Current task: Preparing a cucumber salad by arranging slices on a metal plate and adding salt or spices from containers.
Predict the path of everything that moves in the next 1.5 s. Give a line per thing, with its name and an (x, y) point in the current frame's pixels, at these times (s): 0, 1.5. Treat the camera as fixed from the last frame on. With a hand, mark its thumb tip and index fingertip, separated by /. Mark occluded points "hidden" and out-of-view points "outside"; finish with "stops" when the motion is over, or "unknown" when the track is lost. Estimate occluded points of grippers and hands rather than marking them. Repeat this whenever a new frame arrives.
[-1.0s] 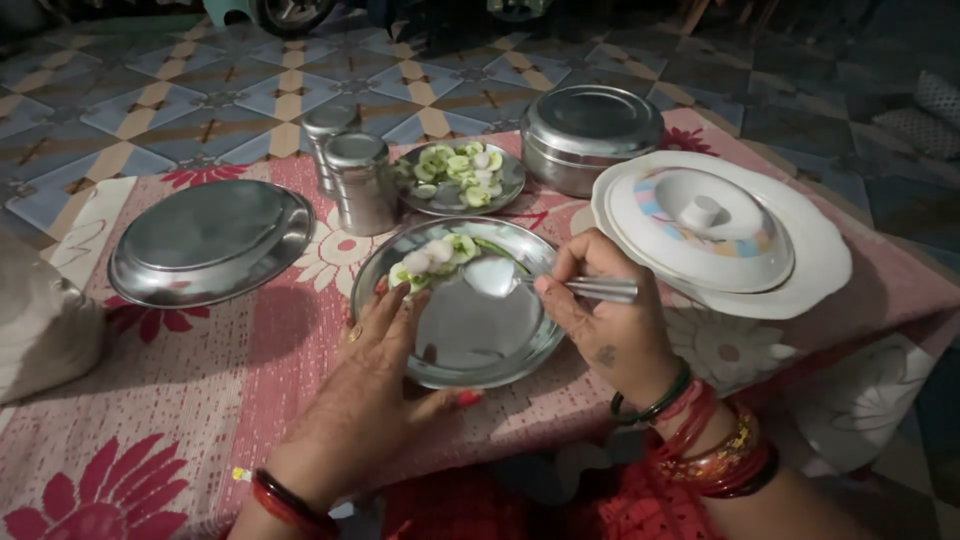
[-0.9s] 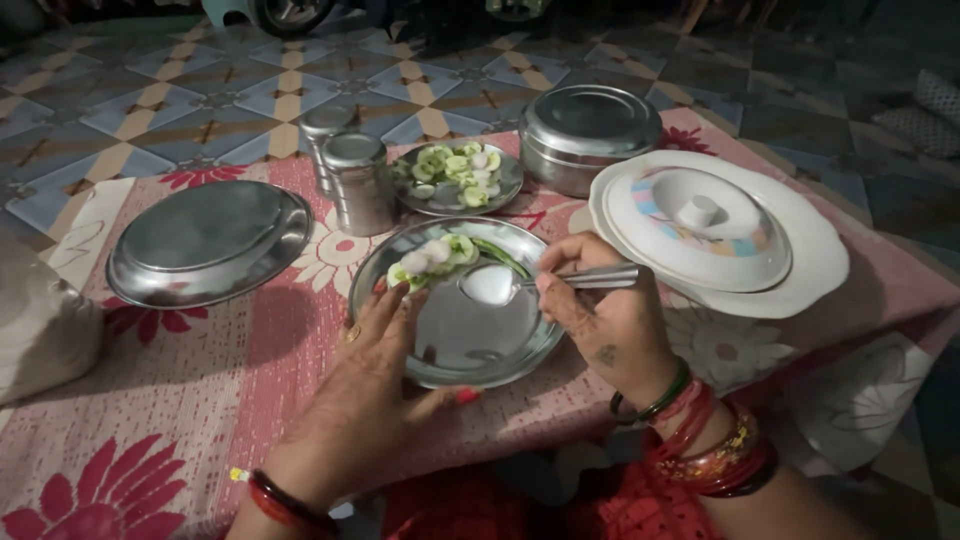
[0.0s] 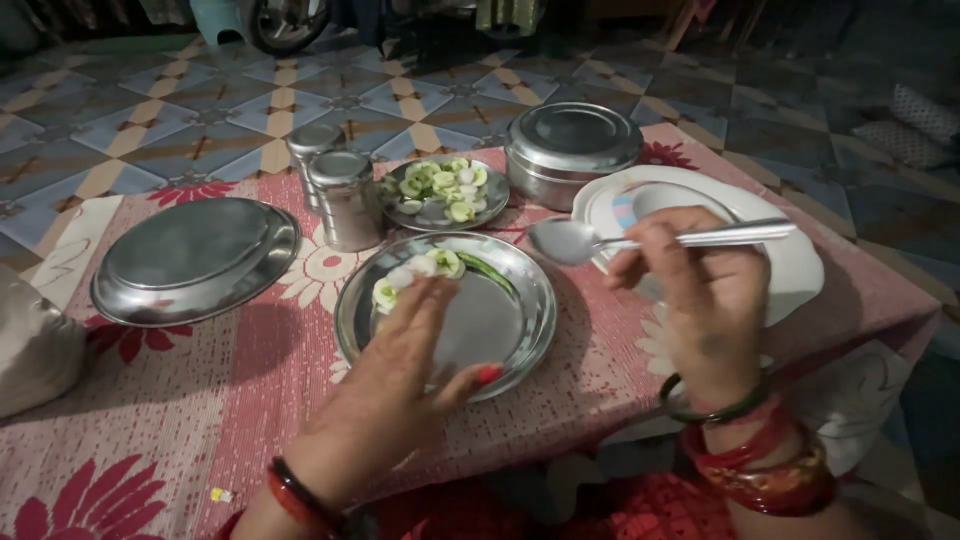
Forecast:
steel spoon: (660, 239) (781, 206)
left hand: (487, 375)/(449, 282) (617, 338)/(598, 251)
right hand: (657, 232)/(634, 238) (766, 201)/(765, 199)

